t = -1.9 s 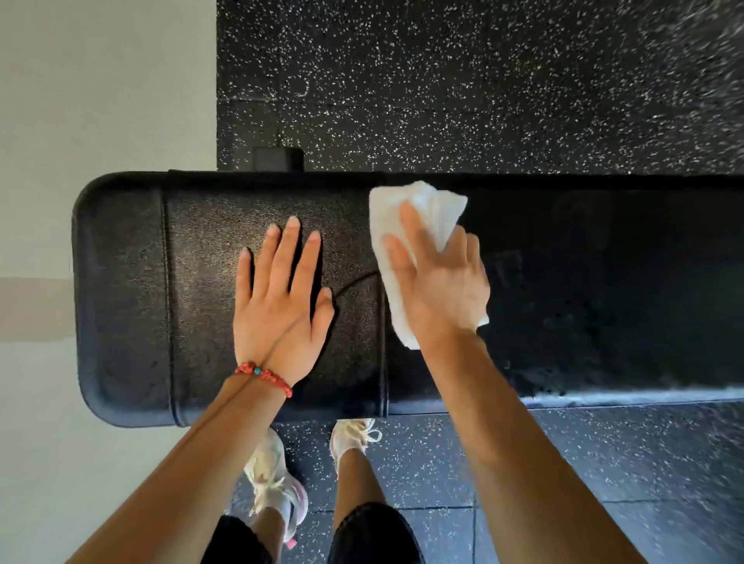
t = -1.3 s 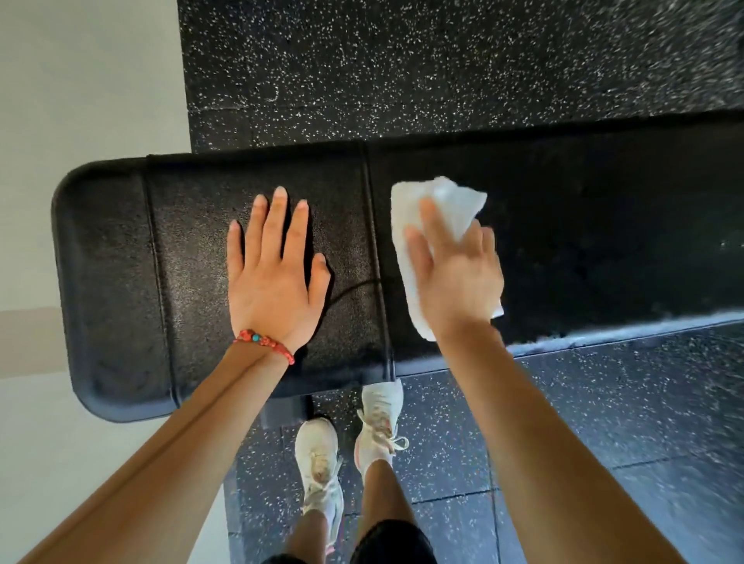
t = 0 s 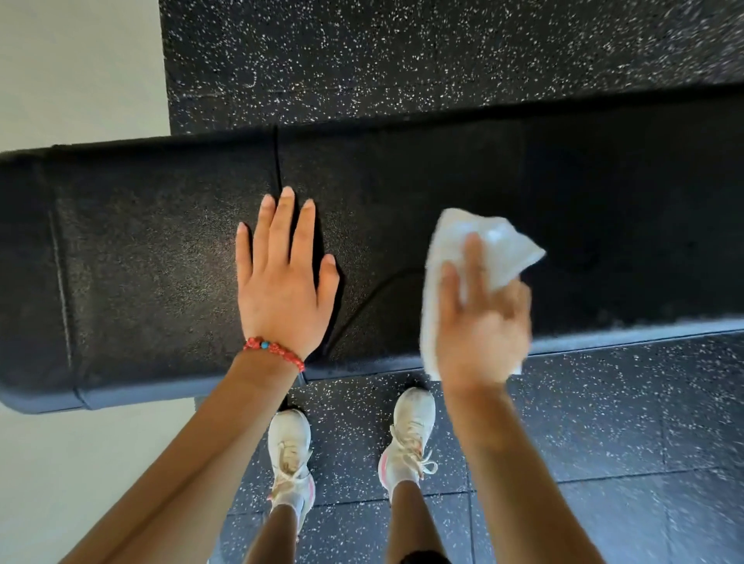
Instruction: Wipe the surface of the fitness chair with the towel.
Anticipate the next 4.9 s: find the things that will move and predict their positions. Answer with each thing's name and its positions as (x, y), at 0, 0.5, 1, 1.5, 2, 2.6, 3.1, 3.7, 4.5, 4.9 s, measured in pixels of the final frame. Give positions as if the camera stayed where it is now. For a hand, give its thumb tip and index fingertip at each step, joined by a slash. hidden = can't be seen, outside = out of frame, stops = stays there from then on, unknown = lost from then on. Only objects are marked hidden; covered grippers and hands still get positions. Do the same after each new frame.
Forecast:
white towel: (474, 279) (471, 166) (544, 156) (578, 195) (612, 254) (687, 287) outside (696, 254) (702, 152) (592, 147)
left hand: (323, 249)/(302, 200) (323, 248)/(300, 202) (322, 246)/(300, 201) (389, 225)/(379, 179) (437, 226)/(424, 178) (515, 225)/(518, 180) (595, 234)/(595, 183) (593, 233)/(593, 183) (520, 193)/(501, 144) (519, 189)/(492, 144)
right hand: (459, 267)/(459, 250) (443, 145)/(457, 127) (521, 131)/(536, 108) (559, 168)/(575, 147) (602, 227)/(611, 210) (675, 262)/(694, 246) (742, 252)/outside (686, 234)/(687, 217) (678, 125)/(703, 111) (574, 120)/(584, 104)

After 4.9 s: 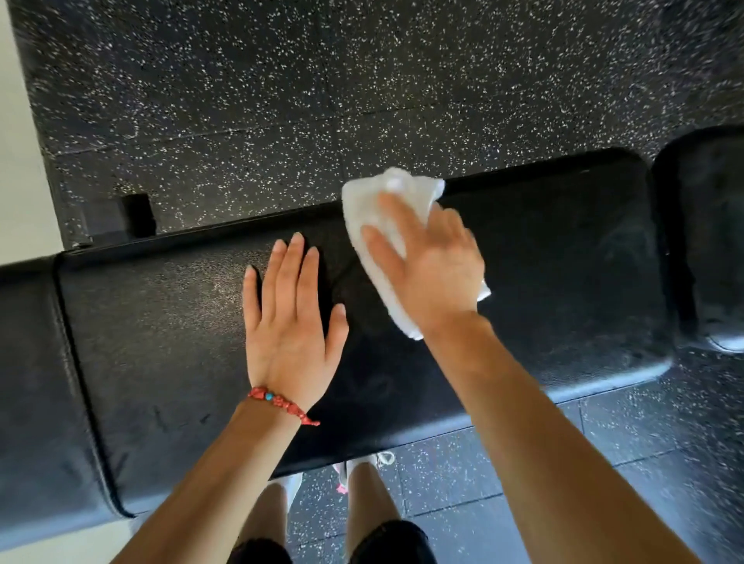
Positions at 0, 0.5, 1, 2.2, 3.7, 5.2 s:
white towel: (405, 242) (429, 227) (628, 191) (574, 359) outside outside
left hand: (332, 293)/(303, 248) (371, 282)/(347, 235) (462, 256)/(437, 211) (525, 306)/(505, 259) (642, 251)/(626, 205) outside
right hand: (377, 221)/(396, 196) (403, 203)/(418, 193) (607, 169)/(613, 155) (557, 335)/(559, 315) (715, 221)/(732, 199) outside

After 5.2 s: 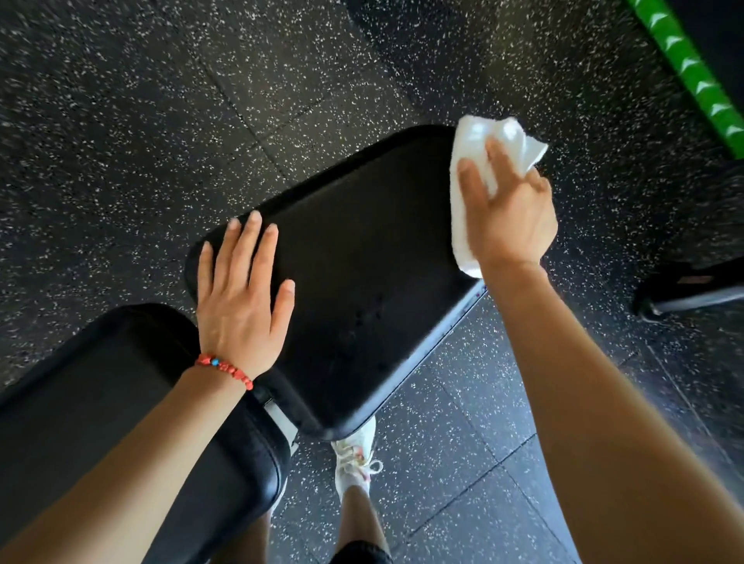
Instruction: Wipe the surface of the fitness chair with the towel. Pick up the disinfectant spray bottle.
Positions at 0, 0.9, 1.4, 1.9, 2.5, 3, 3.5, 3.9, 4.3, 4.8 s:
white towel: (494, 186) (442, 258) (395, 287) (459, 288) (369, 435) outside hidden hidden hidden hidden
left hand: (286, 276)/(266, 226) (275, 282)/(273, 235) (268, 304)/(273, 256) (265, 329)/(270, 277) (243, 405)/(248, 350) (300, 550)/(295, 438) unknown
right hand: (468, 160)/(495, 134) (413, 234)/(442, 212) (363, 264)/(392, 246) (442, 255)/(474, 229) (359, 410)/(390, 376) outside/(598, 563) unknown

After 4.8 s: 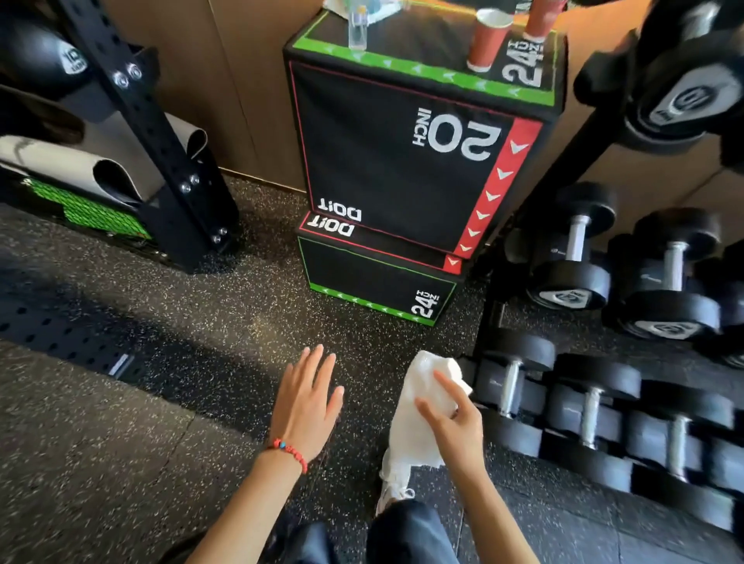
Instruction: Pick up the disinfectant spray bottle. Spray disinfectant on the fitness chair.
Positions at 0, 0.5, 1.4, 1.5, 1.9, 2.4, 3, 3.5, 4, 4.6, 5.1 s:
white towel: (427, 408) (451, 259) (397, 73) (398, 62) (405, 46) (406, 44) (417, 84) (419, 211) (346, 426) (248, 545) (90, 525)
clear spray bottle: (357, 20) (357, 20) (357, 20) (357, 20) (357, 20) (360, 17) (391, 42) (414, 173) (378, 341) (387, 510) (258, 544)
left hand: (339, 384)/(329, 367) (375, 243)/(361, 245) (335, 73)/(328, 73) (338, 57)/(330, 58) (361, 14)/(344, 5) (369, 9)/(361, 2) (401, 18)/(403, 36) (437, 150)/(433, 176) (387, 361)/(383, 362) outside/(368, 548) outside
right hand: (418, 398)/(430, 372) (442, 251)/(452, 231) (392, 66)/(404, 47) (395, 54)/(407, 36) (402, 40)/(413, 21) (406, 39)/(420, 23) (418, 76)/(442, 72) (429, 213)/(453, 205) (359, 431)/(378, 477) outside (78, 548)/outside

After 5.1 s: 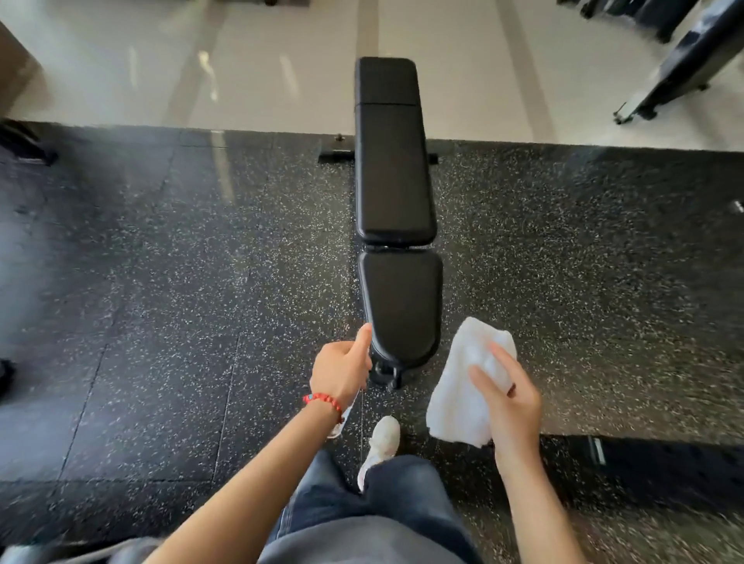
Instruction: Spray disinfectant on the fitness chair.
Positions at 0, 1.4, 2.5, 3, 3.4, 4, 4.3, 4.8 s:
white towel: (470, 381) (428, 223) (387, 89) (399, 37) (403, 4) outside outside outside
clear spray bottle: (348, 401) (330, 218) (314, 100) (335, 50) (343, 25) outside outside outside
left hand: (366, 320)/(368, 368) (347, 159)/(349, 195) (331, 59)/(332, 89) (350, 16)/(350, 33) outside/(356, 15) outside outside outside
right hand: (466, 366)/(486, 342) (430, 215)/(448, 198) (390, 86)/(405, 72) (402, 36)/(414, 21) (404, 4)/outside outside outside outside

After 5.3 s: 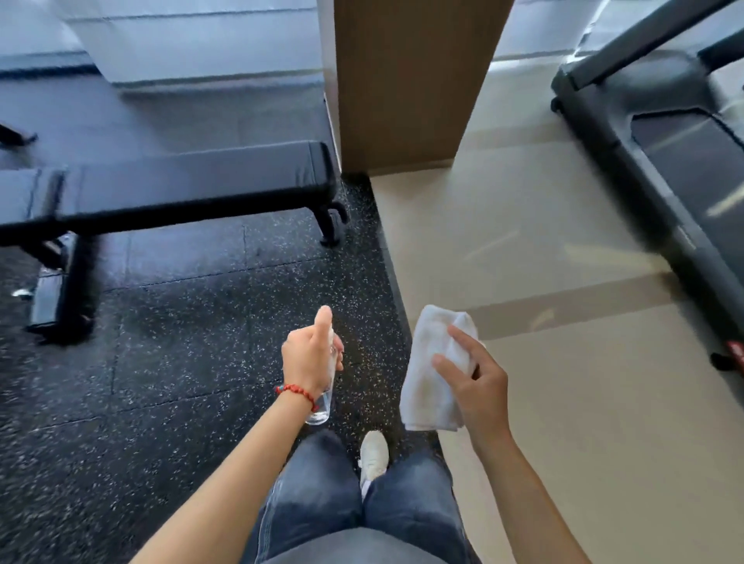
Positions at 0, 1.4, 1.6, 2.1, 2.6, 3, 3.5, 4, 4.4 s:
white towel: (437, 367) (336, 77) (330, 77) (290, 65) (184, 70) (124, 67) (52, 61) outside outside
clear spray bottle: (328, 378) (276, 113) (274, 108) (233, 112) (119, 124) (77, 129) (23, 119) outside outside
left hand: (324, 307)/(345, 354) (257, 85)/(280, 103) (256, 84)/(278, 98) (214, 89)/(236, 102) (100, 102)/(128, 117) (52, 109)/(83, 122) outside/(30, 117) outside outside
right hand: (434, 355)/(447, 328) (332, 75)/(332, 59) (326, 74)/(326, 59) (287, 63)/(285, 48) (181, 70)/(179, 53) (121, 65)/(116, 49) (49, 62)/(38, 47) outside outside

